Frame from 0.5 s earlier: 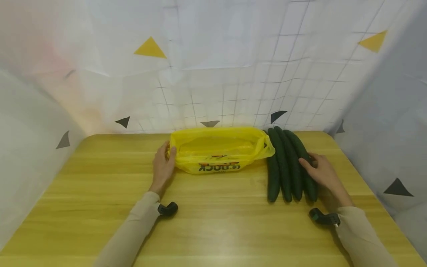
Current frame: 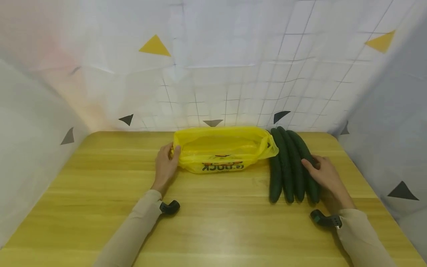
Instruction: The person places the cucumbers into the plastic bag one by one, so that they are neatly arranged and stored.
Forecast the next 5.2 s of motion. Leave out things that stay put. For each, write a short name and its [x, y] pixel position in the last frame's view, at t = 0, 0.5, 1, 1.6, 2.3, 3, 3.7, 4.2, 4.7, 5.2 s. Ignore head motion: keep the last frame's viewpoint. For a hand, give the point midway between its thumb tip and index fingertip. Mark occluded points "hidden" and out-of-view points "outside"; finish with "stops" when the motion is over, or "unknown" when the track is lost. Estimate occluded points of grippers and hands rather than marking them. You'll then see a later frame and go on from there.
curved green cucumber: [310, 164] [310, 164] [311, 163] [313, 158] [313, 147] [312, 138] [309, 128] [307, 120] [306, 115] [291, 116]
right hand: [312, 158] [312, 159] [315, 158] [322, 154] [322, 145] [318, 139] [314, 130] [308, 125] [306, 120] [291, 120]

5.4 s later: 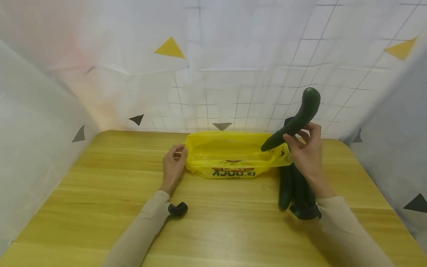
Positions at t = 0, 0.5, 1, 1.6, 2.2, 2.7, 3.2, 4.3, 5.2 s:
curved green cucumber: [296, 125] [273, 132] [260, 137] [246, 141] [239, 143] [236, 145] [235, 147] [235, 141] [235, 142]
right hand: [296, 130] [279, 136] [267, 138] [253, 142] [247, 143] [244, 145] [241, 146] [240, 141] [239, 142]

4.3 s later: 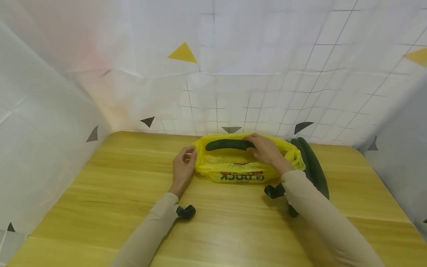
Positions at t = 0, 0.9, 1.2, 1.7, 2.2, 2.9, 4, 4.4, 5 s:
right hand: [249, 144] [248, 145] [248, 145] [248, 145] [249, 145] [255, 144] [275, 150] [280, 152] [289, 159]

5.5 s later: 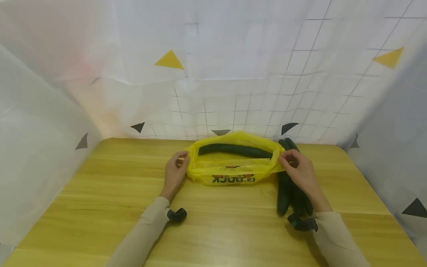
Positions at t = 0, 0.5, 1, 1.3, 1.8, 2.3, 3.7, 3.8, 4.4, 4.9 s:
long green cucumber: [303, 179] [303, 179] [303, 179] [303, 179] [303, 179] [305, 175] [305, 175] [306, 175] [308, 171] [313, 165]
right hand: [285, 158] [292, 159] [302, 159] [306, 160] [308, 162] [308, 164] [309, 164] [310, 164] [314, 161] [321, 155]

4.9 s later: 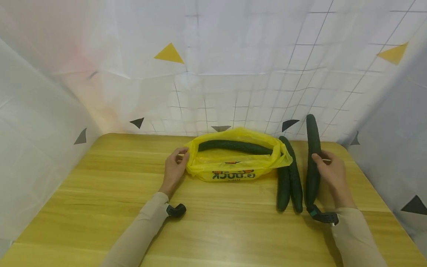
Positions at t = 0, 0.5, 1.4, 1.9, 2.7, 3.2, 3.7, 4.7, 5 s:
long green cucumber: [314, 162] [322, 153] [338, 136] [344, 128] [340, 120] [338, 118] [320, 120] [287, 128] [284, 131]
right hand: [322, 152] [331, 147] [346, 135] [349, 131] [338, 125] [335, 123] [318, 125] [292, 131] [288, 132]

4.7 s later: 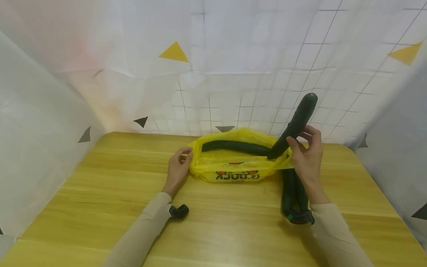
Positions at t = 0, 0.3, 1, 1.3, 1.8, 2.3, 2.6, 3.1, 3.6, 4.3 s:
long green cucumber: [294, 129] [290, 131] [272, 134] [266, 135] [256, 138] [251, 138] [247, 139] [243, 141] [240, 142] [238, 146]
right hand: [298, 132] [294, 133] [277, 135] [270, 136] [261, 139] [257, 140] [253, 140] [248, 141] [245, 143] [242, 145]

